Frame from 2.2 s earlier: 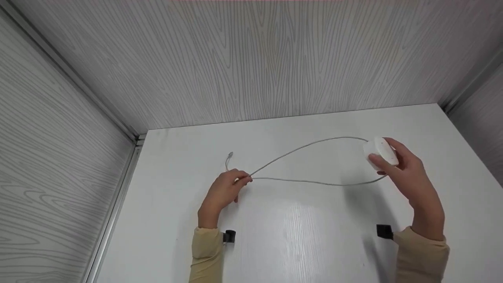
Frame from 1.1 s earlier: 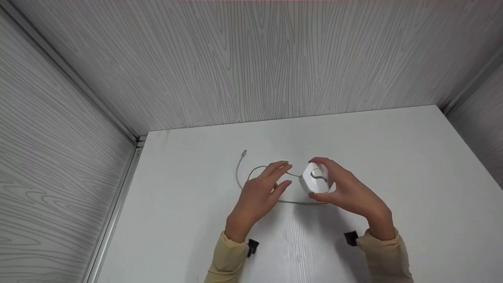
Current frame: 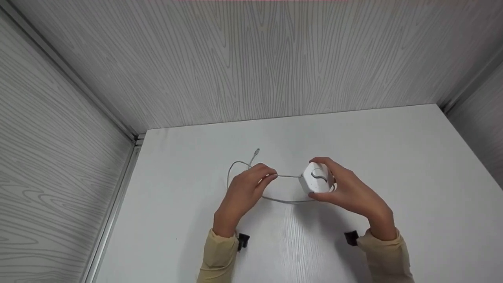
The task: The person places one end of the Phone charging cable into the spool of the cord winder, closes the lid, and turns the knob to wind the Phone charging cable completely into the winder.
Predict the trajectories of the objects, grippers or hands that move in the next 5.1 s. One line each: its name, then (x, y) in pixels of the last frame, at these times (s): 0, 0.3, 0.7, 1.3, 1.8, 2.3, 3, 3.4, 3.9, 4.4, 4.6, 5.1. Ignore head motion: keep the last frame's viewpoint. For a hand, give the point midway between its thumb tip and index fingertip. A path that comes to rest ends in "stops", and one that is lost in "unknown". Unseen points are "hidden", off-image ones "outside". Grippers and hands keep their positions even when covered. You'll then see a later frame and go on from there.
white hexagonal cord winder: (316, 178) (319, 177) (321, 171) (322, 164) (344, 159) (378, 150) (411, 144) (421, 143) (426, 143) (430, 143) (428, 144) (431, 147)
gray phone charging cable: (287, 176) (286, 174) (293, 164) (308, 183) (308, 175) (314, 160) (327, 152) (330, 156) (335, 158) (338, 161) stops
left hand: (274, 174) (268, 171) (284, 166) (316, 204) (295, 204) (263, 197) (247, 196) (247, 200) (248, 205) (249, 206) (249, 206) (253, 210)
right hand: (306, 176) (310, 174) (310, 169) (314, 160) (336, 149) (371, 140) (404, 135) (413, 133) (419, 132) (424, 133) (424, 135) (429, 137)

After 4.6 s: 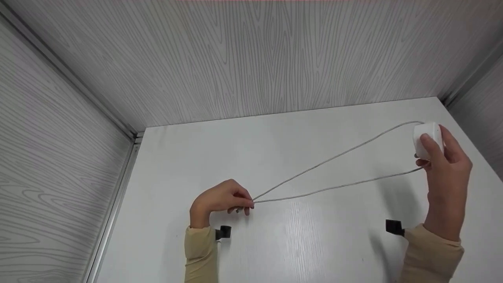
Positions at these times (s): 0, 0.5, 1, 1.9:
gray phone charging cable: (336, 156) (339, 158) (345, 161) hidden
left hand: (250, 203) (253, 207) (260, 212) unknown

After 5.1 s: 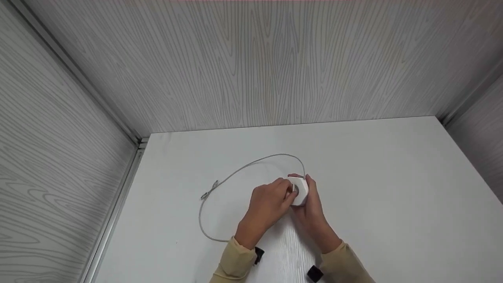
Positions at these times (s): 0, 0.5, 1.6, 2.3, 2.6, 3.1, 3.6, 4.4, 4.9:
gray phone charging cable: (251, 163) (250, 162) (251, 162) (264, 159) (283, 153) (283, 155) (286, 154) (286, 154) (294, 159)
right hand: (296, 172) (296, 173) (293, 174) (297, 173) (297, 173) (287, 176) (291, 174) (290, 174) (286, 180)

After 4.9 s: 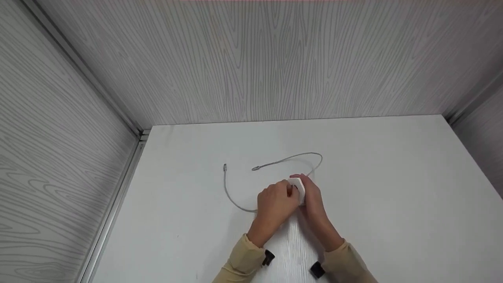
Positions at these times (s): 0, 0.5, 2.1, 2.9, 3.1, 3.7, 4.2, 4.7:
gray phone charging cable: (299, 155) (303, 155) (307, 161) (309, 164) (311, 166) stops

